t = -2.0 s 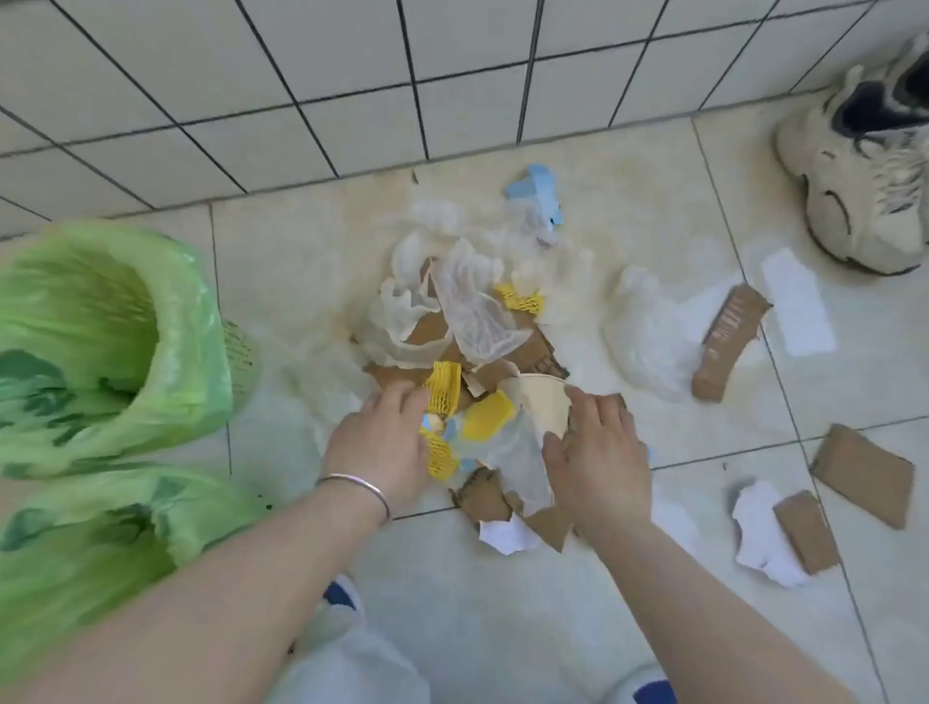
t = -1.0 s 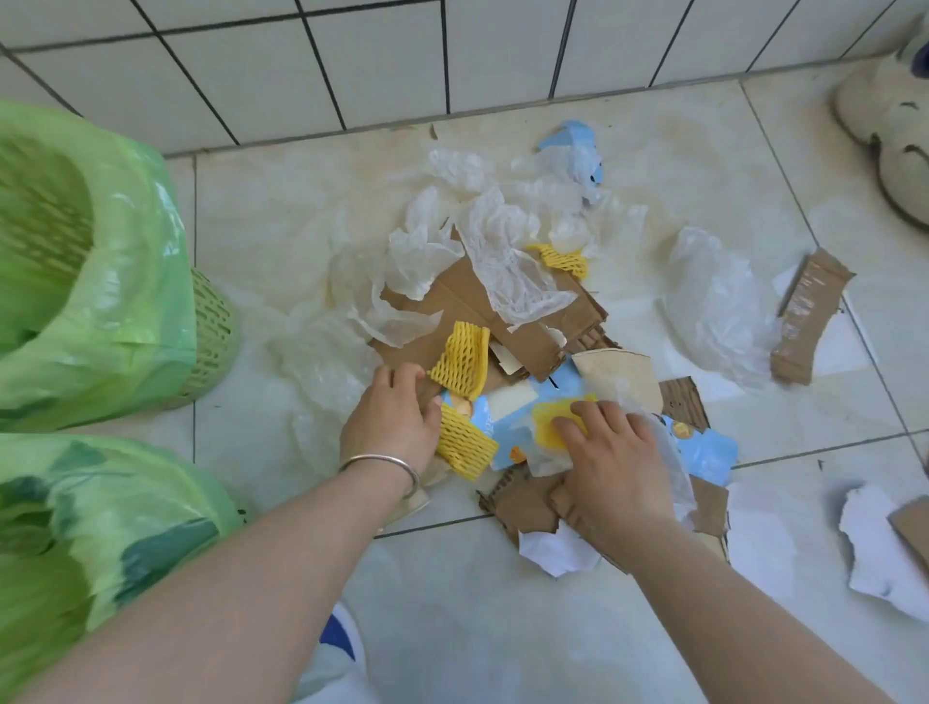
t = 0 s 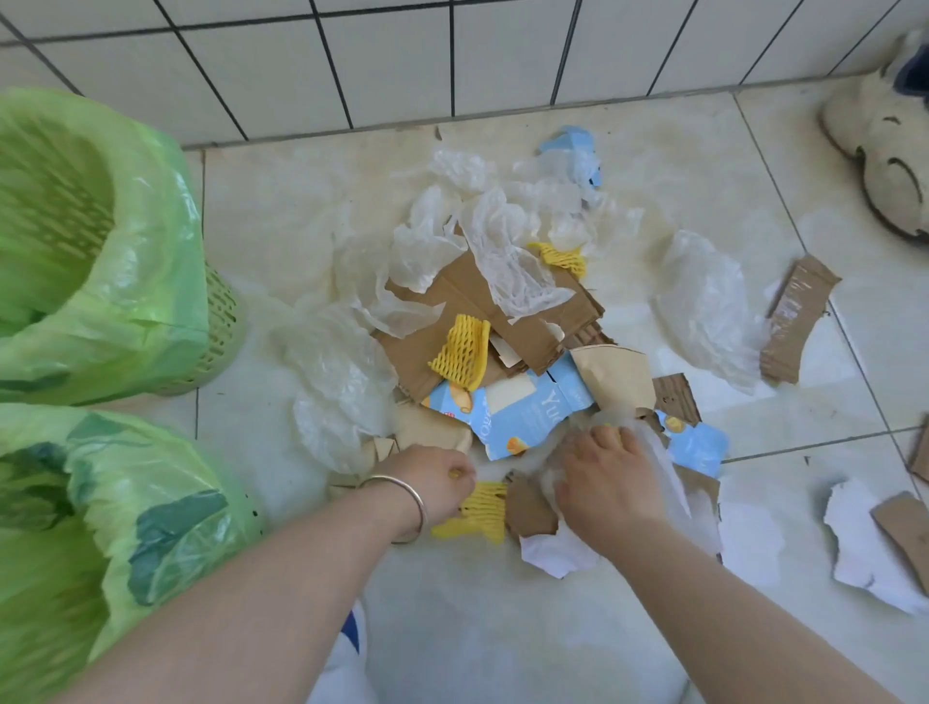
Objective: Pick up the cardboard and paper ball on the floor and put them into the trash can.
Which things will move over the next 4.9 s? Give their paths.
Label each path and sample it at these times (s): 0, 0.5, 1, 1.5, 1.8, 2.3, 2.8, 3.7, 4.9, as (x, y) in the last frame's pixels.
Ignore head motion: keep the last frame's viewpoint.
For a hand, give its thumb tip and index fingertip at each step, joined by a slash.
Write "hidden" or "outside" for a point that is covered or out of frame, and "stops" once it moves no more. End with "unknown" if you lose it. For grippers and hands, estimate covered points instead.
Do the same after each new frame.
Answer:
blue and white carton piece: (523, 405) (523, 405) (508, 392) (511, 371) (551, 339) (648, 354) (600, 381) (351, 319) hidden
crushed paper cup with white scrap: (431, 431) (431, 431) (431, 431) (443, 391) (454, 358) (508, 344) (510, 370) (154, 384) (107, 582)
yellow foam net: (475, 512) (445, 488) stops
wide yellow foam net: (572, 439) (589, 445) (612, 448) stops
translucent plastic sheet: (646, 464) (713, 464) stops
left hand: (468, 476)/(479, 476) (452, 437)/(428, 409) (449, 439)/(451, 369) (439, 401)/(445, 353) (454, 369)/(452, 349) (496, 345)/(483, 353) (507, 371)/(498, 358) (156, 426)/(106, 419) outside
right hand: (557, 463)/(561, 447) (579, 458)/(593, 458) (518, 429)/(506, 380) (542, 413)/(519, 388) (582, 344)/(570, 328) (650, 340)/(655, 348) (601, 369)/(621, 364) (403, 284)/(409, 285) outside

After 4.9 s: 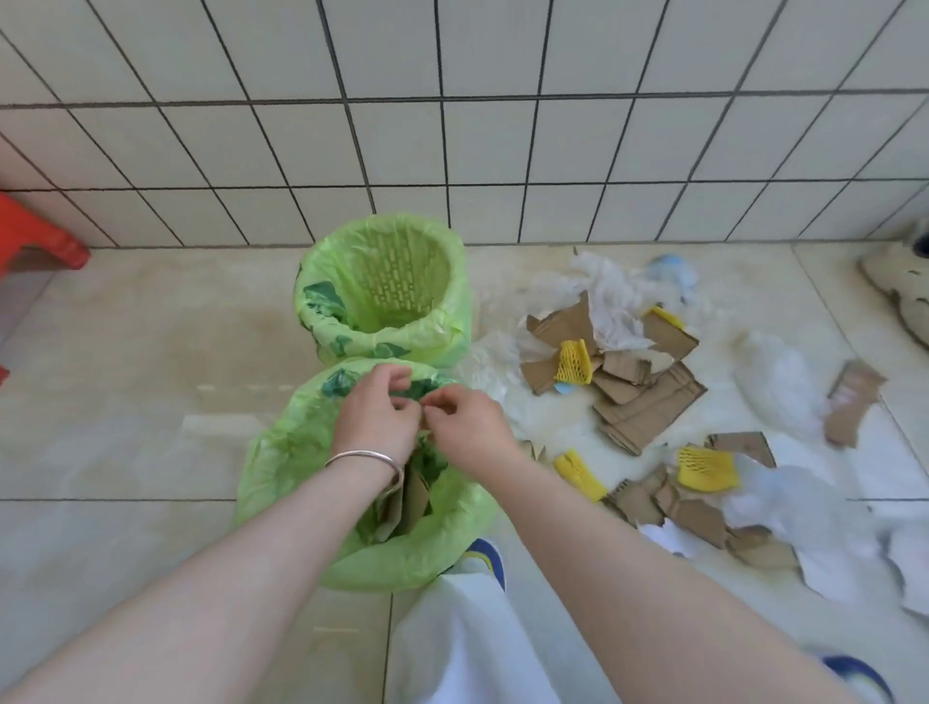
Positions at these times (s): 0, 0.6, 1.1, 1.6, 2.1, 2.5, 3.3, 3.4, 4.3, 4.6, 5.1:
flattened beige paper cup: (531, 453) (531, 453) (534, 484) (559, 436) (630, 392) (698, 495) (673, 420) (666, 413) (627, 398) (627, 393) (621, 356)
creased cardboard piece with ragged edge: (637, 499) (637, 499) (637, 500) (646, 521) (704, 397) (772, 402) (812, 429) (781, 430) (728, 521) (737, 477) (676, 373)
brown cardboard piece: (697, 518) (697, 518) (697, 518) (697, 518) (697, 518) (714, 486) (659, 393) (650, 383) (649, 424) (650, 414) (618, 324)
left hand: (404, 401)/(410, 367) (571, 428)/(576, 405) (530, 469)/(525, 444) (555, 422)/(548, 412) (617, 384)/(610, 391) (688, 492)/(684, 498) (659, 410)/(644, 414) (651, 404)/(640, 407) (617, 392)/(611, 403) (615, 390)/(614, 395) (620, 358)/(607, 339)
right hand: (431, 406)/(416, 403) (666, 422)/(659, 436) (657, 499)/(641, 466) (648, 488)/(646, 477) (723, 390)/(726, 394) (801, 397)/(802, 397) (842, 424)/(838, 418) (811, 418)/(803, 416) (732, 490)/(735, 475) (744, 449)/(748, 447) (699, 357)/(692, 349)

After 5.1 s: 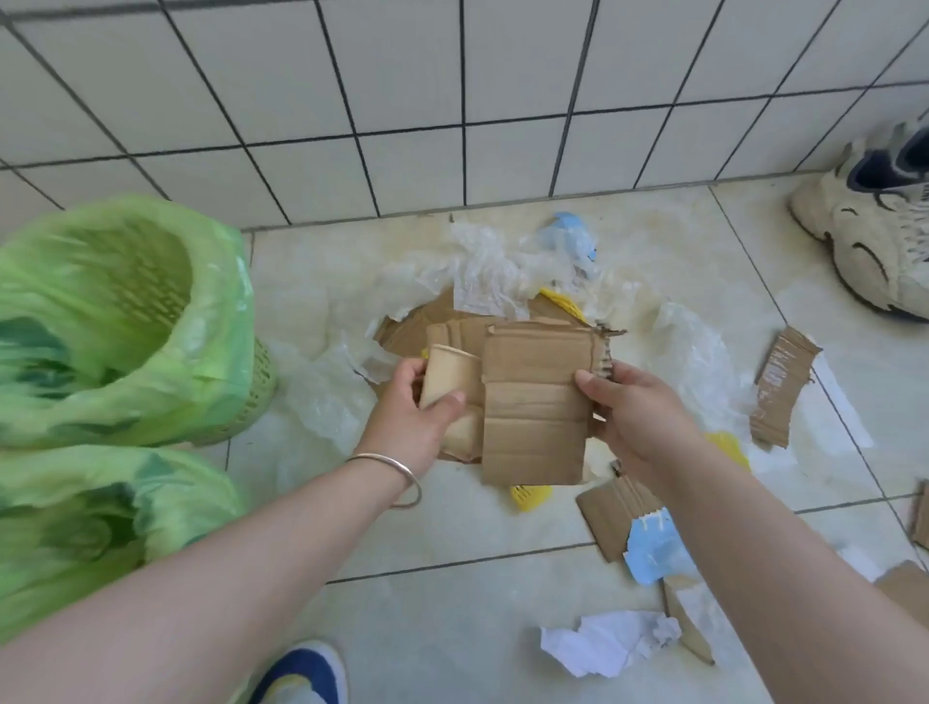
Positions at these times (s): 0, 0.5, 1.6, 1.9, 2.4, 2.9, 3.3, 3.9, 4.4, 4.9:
flattened beige paper cup: (451, 395) outside hidden hidden hidden hidden hidden hidden hidden hidden
crushed beige paper cup: (690, 617) (690, 617) (690, 617) (690, 617) (690, 617) (690, 617) (690, 617) (700, 611) (708, 557) (615, 674)
creased cardboard piece with ragged edge: (539, 405) outside (140, 611) (91, 638) stops
brown cardboard piece: (462, 337) outside hidden hidden hidden hidden hidden hidden hidden hidden
blue carton scrap with corrugated cardboard: (649, 540) (649, 540) (649, 540) (649, 540) (649, 540) (649, 540) (657, 530) (638, 501) (617, 478) (610, 461)
translucent plastic sheet: (717, 586) (717, 586) (717, 586) (717, 586) (717, 586) (717, 586) (837, 586) hidden hidden (833, 632)
left hand: (463, 388)/(445, 363) outside (109, 598)/(114, 561) (82, 552)/(104, 503) (599, 441)/(615, 436) (610, 499)/(609, 489) (661, 555)/(648, 472) (626, 514)/(620, 433) (618, 494)/(585, 462) (614, 479)/(593, 480)
right hand: (573, 375)/(562, 366) (78, 379)/(103, 341) (169, 553)/(198, 543) (94, 504)/(116, 487) (622, 437)/(607, 437) (666, 546)/(647, 516) (754, 567)/(742, 529) (692, 588)/(709, 555) (704, 505)/(716, 526) (625, 625)/(599, 603)

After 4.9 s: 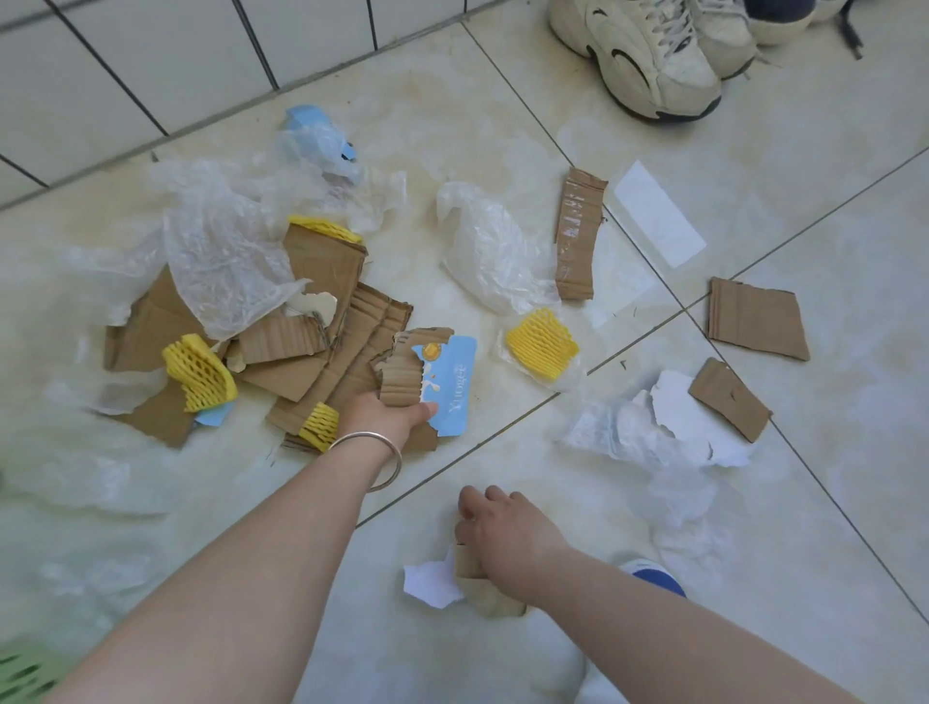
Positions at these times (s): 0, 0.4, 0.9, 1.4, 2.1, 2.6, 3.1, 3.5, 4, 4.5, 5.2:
crushed beige paper cup: (489, 581) (490, 574) (497, 475) (399, 425) hidden outside hidden hidden hidden hidden hidden
blue carton scrap with corrugated cardboard: (437, 380) (422, 372) (414, 374) (286, 344) hidden outside hidden hidden hidden hidden hidden
crumpled white paper: (437, 581) (450, 599) (451, 481) (343, 374) hidden hidden hidden hidden hidden hidden hidden
torn white paper sheet: (694, 421) (694, 421) (694, 421) (694, 421) (694, 421) (694, 421) (694, 421) (694, 421) (694, 421) (694, 421) (663, 365)
left hand: (435, 404)/(420, 410) (419, 393)/(408, 397) (410, 397)/(392, 400) (289, 391)/(281, 399) unknown
right hand: (485, 535)/(463, 523) (494, 542)/(462, 516) (513, 465)/(498, 436) (388, 394)/(380, 388) unknown

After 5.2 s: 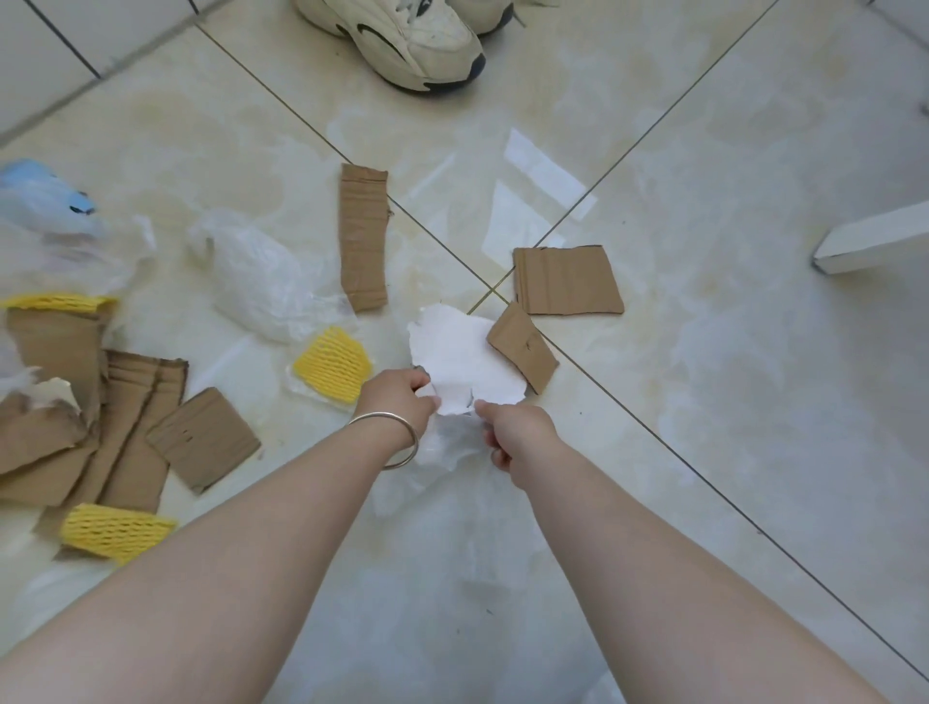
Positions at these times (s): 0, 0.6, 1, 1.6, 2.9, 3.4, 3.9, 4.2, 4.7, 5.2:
torn white paper sheet: (463, 360) (408, 265) (291, 242) (400, 252) (418, 232) (211, 134) outside hidden hidden hidden
small cardboard rectangle: (523, 347) (523, 347) (523, 347) (477, 306) (547, 307) (415, 177) outside hidden hidden hidden
square cardboard piece: (568, 280) (568, 280) (568, 280) (568, 280) (519, 301) (366, 186) outside hidden hidden hidden
long taped cardboard strip: (364, 237) (364, 237) (364, 237) (364, 237) (395, 238) (281, 281) outside hidden hidden hidden
left hand: (434, 393)/(426, 380) (386, 295)/(388, 296) (290, 268)/(289, 276) (384, 269)/(386, 272) (391, 239)/(376, 248) (224, 176)/(184, 218) outside unknown
right hand: (475, 408)/(485, 421) (426, 323)/(434, 338) (420, 336)/(422, 334) (472, 308)/(488, 293) (545, 274)/(562, 285) (428, 135)/(469, 132) outside unknown

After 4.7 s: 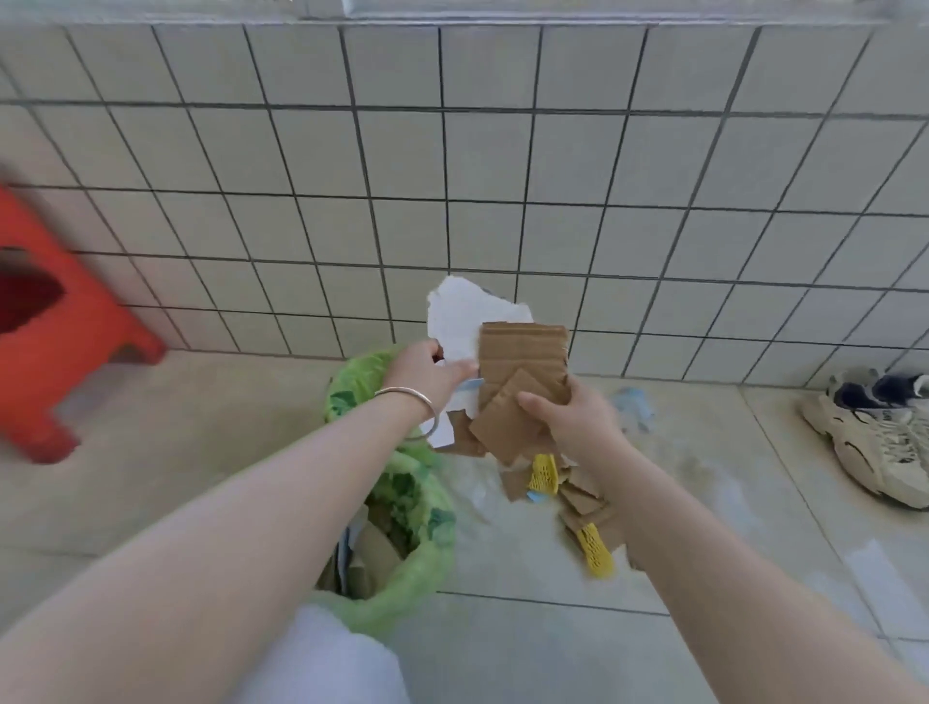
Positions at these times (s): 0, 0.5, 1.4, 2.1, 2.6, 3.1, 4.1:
torn white paper sheet: (472, 327) (346, 428) (354, 498) (326, 485) stops
small cardboard rectangle: (511, 417) (388, 474) (363, 549) hidden hidden hidden hidden
square cardboard piece: (523, 366) (391, 442) (376, 517) (357, 495) (357, 495) hidden hidden
long taped cardboard strip: (464, 433) (349, 499) hidden hidden hidden hidden hidden
left hand: (473, 358)/(445, 370) (349, 454)/(330, 450) (341, 533)/(329, 528) (463, 436)/(472, 439) (555, 435)/(569, 431) (536, 452)/(543, 444) (549, 451)/(527, 427)
right hand: (520, 389)/(531, 380) (397, 453)/(417, 450) (390, 521)/(394, 531) (472, 453)/(459, 463) (567, 434)/(559, 445) (566, 468)/(557, 457) (592, 444)/(600, 447)

